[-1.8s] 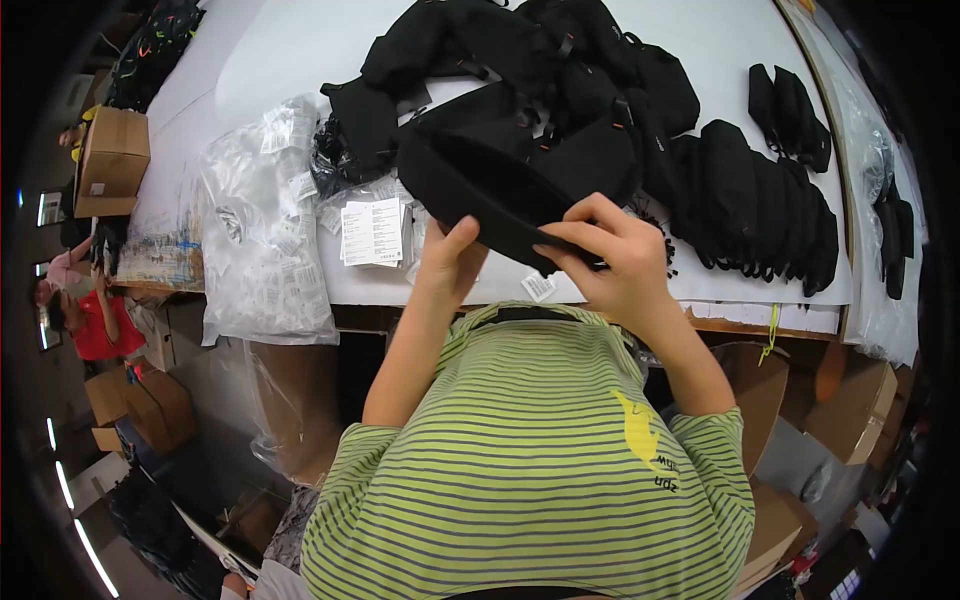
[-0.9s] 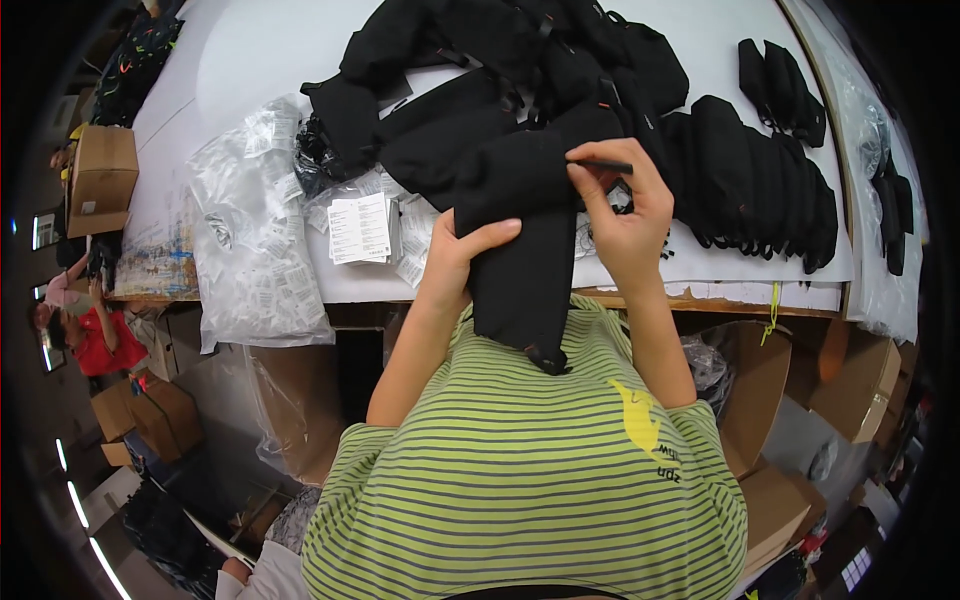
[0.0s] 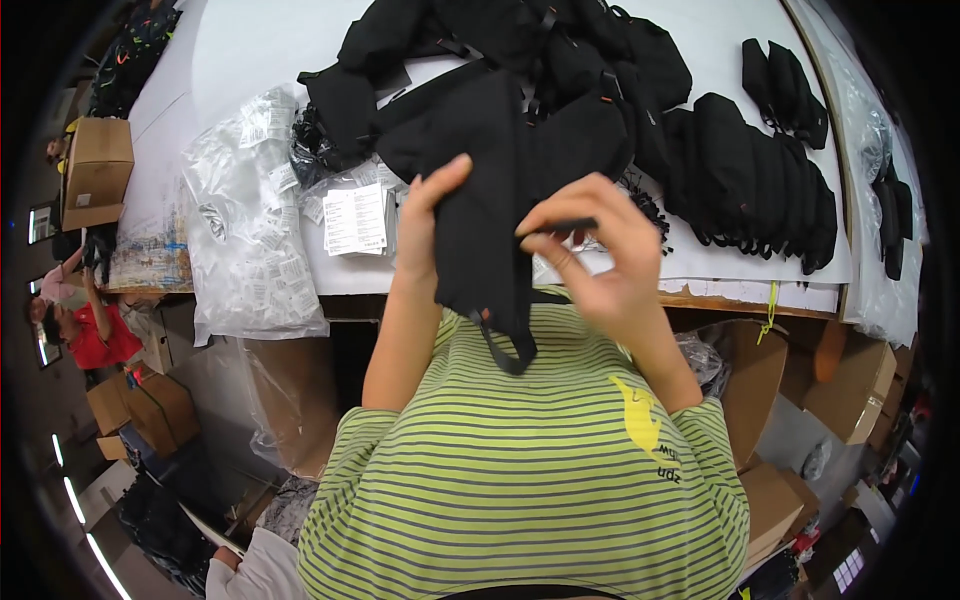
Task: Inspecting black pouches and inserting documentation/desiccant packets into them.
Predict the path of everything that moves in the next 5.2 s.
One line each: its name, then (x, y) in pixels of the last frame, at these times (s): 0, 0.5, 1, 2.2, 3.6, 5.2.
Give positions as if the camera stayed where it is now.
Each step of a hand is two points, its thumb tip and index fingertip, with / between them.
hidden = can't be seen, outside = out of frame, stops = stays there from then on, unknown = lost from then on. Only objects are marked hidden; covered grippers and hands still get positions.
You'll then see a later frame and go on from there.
black OSMO zip pouch: (483, 210) (453, 186) (505, 224) (548, 271) (539, 289) (531, 246)
left hand: (467, 159)/(487, 154) (426, 154)/(440, 138) (504, 246)/(494, 216) (495, 205)/(487, 188) (484, 232)/(483, 222) (484, 235)/(476, 198)
right hand: (532, 238)/(536, 224) (523, 279)/(533, 254) (592, 129)/(587, 126) (534, 228)/(551, 214) (531, 247)/(531, 232) (561, 206)/(525, 202)

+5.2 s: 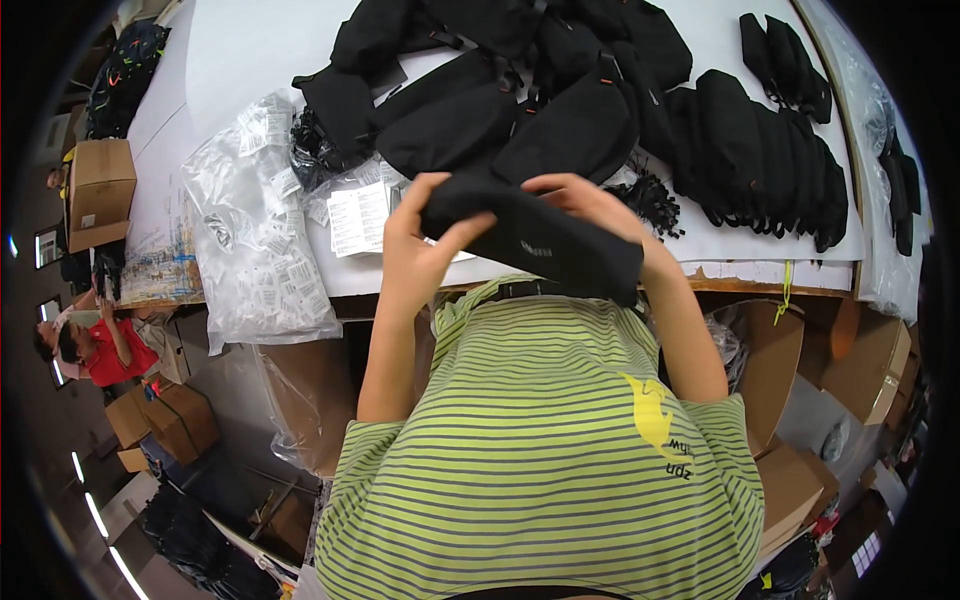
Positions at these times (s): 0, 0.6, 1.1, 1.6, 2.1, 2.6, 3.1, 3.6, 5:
black OSMO zip pouch: (537, 237) (554, 232) (563, 222) (551, 206) (530, 232) (536, 223) (532, 253) (561, 292) (546, 275)
left hand: (488, 229)/(476, 193) (485, 204)/(486, 192) (496, 263)/(487, 196) (450, 236)/(426, 173) (456, 217)/(442, 211) (430, 194)/(451, 191) (498, 218)/(499, 202) (533, 274)/(511, 223) (491, 272)/(497, 246)
right hand: (564, 194)/(528, 193) (613, 202)/(607, 197) (616, 184)/(610, 191) (618, 170)/(604, 173) (670, 181)/(569, 173) (642, 218)/(596, 168) (565, 190)/(559, 171) (544, 201)/(566, 230) (536, 201)/(510, 216)

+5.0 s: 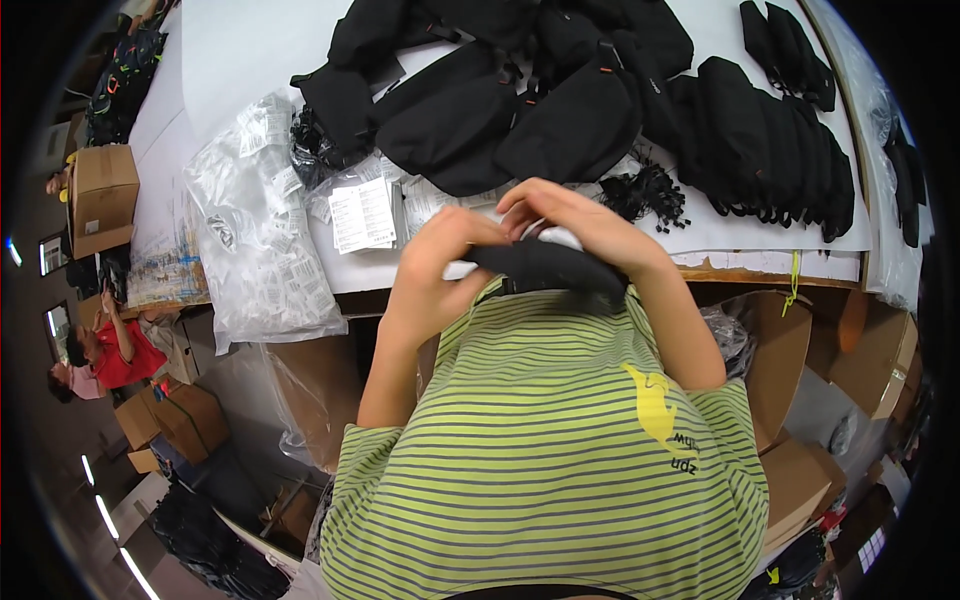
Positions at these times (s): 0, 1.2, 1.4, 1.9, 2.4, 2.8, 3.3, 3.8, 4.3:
black OSMO zip pouch: (547, 267) (758, 123) stops
black and white printed hang tag: (362, 216) (362, 216) (362, 216) (362, 216) (362, 216) (355, 218) (494, 228) (491, 226) (513, 259)
thin black tag string: hidden hidden hidden hidden hidden (685, 153) (597, 186) (542, 190) (535, 219)
left hand: (493, 264)/(497, 239) (366, 217)/(316, 202) (372, 222)/(323, 211) (362, 219)/(317, 209) (363, 217)/(322, 210) (350, 219)/(322, 222) (531, 258)/(476, 180) (506, 224)/(505, 199) (502, 216)/(517, 221)
right hand: (536, 192)/(511, 207) (756, 182)/(763, 145) (736, 177)/(740, 155) (603, 193)/(605, 187) (650, 155)/(659, 156) (671, 147)/(675, 149) (589, 188)/(586, 183) (546, 206)/(549, 198) (544, 220)/(549, 210)

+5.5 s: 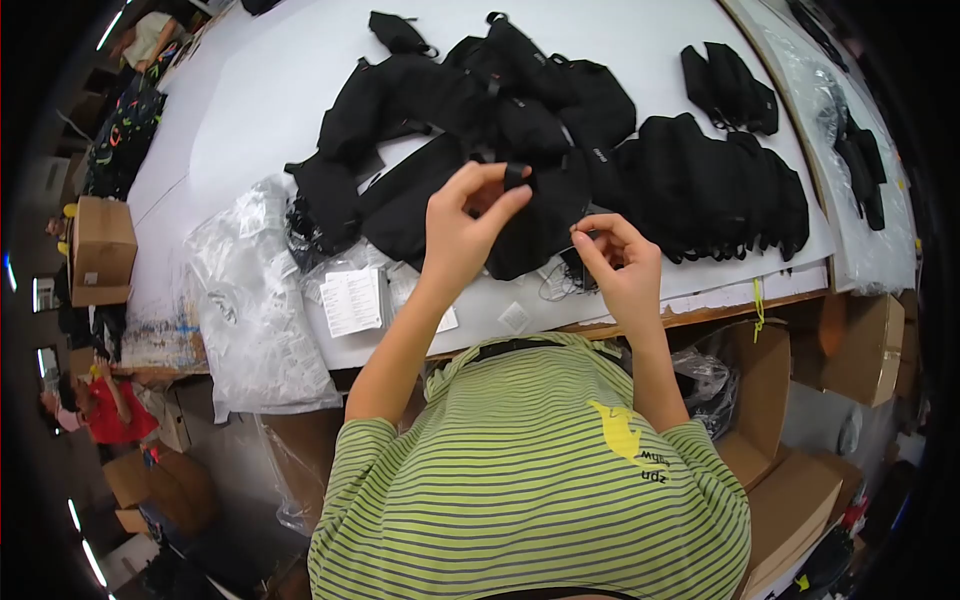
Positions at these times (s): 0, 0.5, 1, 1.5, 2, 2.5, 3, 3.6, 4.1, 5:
black OSMO zip pouch: (531, 225) (486, 249) (496, 273) (516, 283) (521, 305) (521, 317) (514, 307) (545, 279) (556, 267) (488, 292)
black and white printed hang tag: (600, 222) (512, 300) (512, 304) (516, 301) (517, 334) (518, 346) (529, 335) (580, 249) (602, 253) (632, 171)
thin black tag string: (578, 229) (502, 261) (490, 265) (531, 269) (532, 278) (533, 284) (537, 259) (597, 241) (627, 256) (622, 261)
left hand: (526, 193)/(522, 176) (478, 267)/(480, 252) (422, 259)/(421, 257) (503, 288)/(495, 278) (524, 295)/(511, 290) (522, 297)/(512, 294) (523, 269)/(515, 261) (528, 279)/(524, 262) (530, 272)/(522, 259) (471, 307)/(457, 291)
right hand: (577, 238)/(578, 234) (503, 270)/(502, 254) (547, 270)/(562, 247) (551, 271)/(552, 230) (537, 273)/(538, 246) (537, 276)/(536, 249) (550, 242)/(564, 225) (614, 198)/(621, 188) (639, 208)/(643, 198) (654, 200)/(646, 198)

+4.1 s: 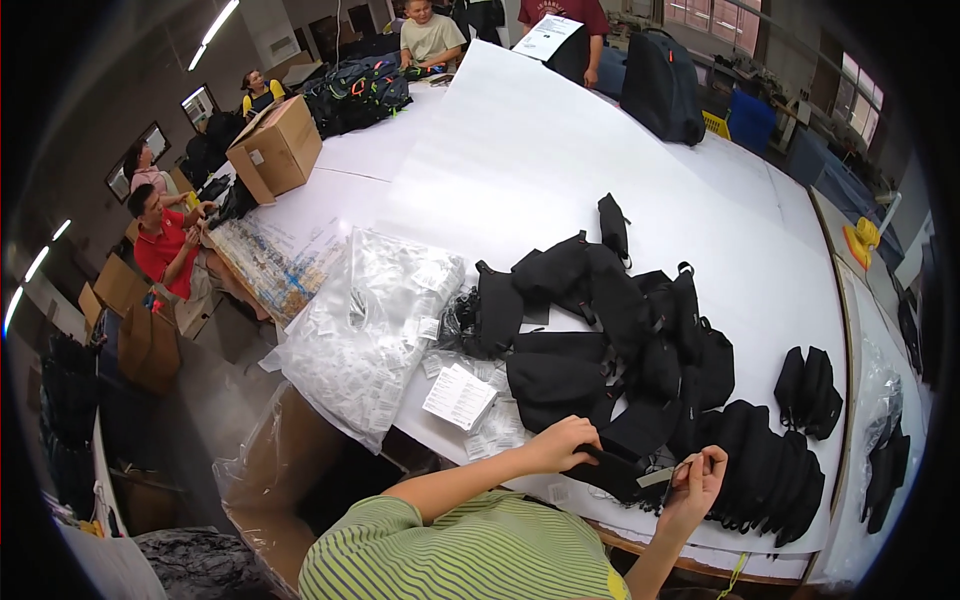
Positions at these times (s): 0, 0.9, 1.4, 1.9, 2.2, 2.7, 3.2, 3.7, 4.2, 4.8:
black OSMO zip pouch: (618, 471) (565, 458) (576, 502) (577, 494) (570, 501) (571, 491) (589, 429) (578, 416) (581, 421) (594, 466)
black and white printed hang tag: (655, 477) (707, 431) (692, 446) (578, 478) hidden hidden hidden hidden hidden hidden
left hand: (593, 465)/(594, 453) (547, 462)/(544, 445) (547, 506)/(551, 489) (562, 505)/(569, 490) (577, 482)/(574, 482) (590, 439)/(586, 427) (569, 434)/(568, 393) (582, 429)/(574, 399) (579, 416)/(574, 389) (608, 454)/(610, 435)
right hand: (699, 457)/(705, 452) (709, 458)/(705, 454) (694, 445)/(677, 442) (592, 487)/(599, 493) (570, 529)/(583, 522) (581, 526)/(592, 519) (604, 472)/(614, 463) (602, 466)/(612, 447) (640, 450)/(626, 462) (648, 425)/(656, 414)

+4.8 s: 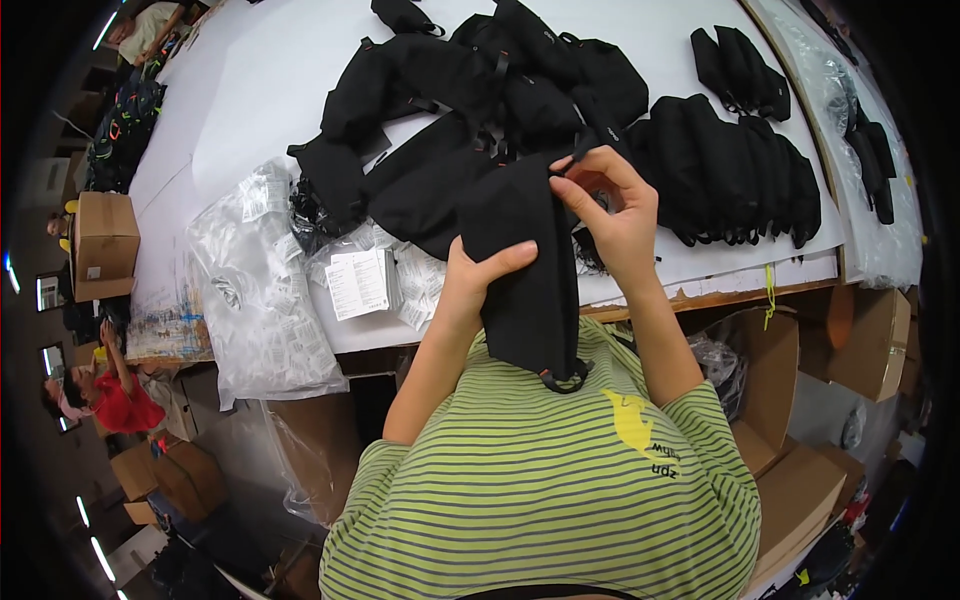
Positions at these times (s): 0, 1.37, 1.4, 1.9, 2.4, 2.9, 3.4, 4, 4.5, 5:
black OSMO zip pouch: (522, 270) (483, 224) (486, 219) (526, 268) (568, 299) (766, 134) (732, 144) stops
thin black tag string: hidden hidden hidden hidden hidden hidden hidden (568, 263) (538, 258) (507, 267)
left hand: (531, 245)/(523, 218) (439, 212)/(455, 192) (441, 219)/(446, 197) (476, 263)/(465, 223) (491, 302)/(504, 268) (399, 292)/(363, 254) (379, 288)/(367, 268) (348, 278)/(336, 269) (373, 282)/(353, 273) (348, 274)/(341, 266)
right hand: (556, 182)/(557, 164) (543, 269)/(506, 239) (550, 263)/(517, 230) (587, 257)/(574, 215) (630, 273)/(618, 252) (765, 177)/(778, 158) (618, 234)/(621, 225) (575, 270)/(579, 265) (561, 270)/(566, 260) (513, 265)/(517, 259)

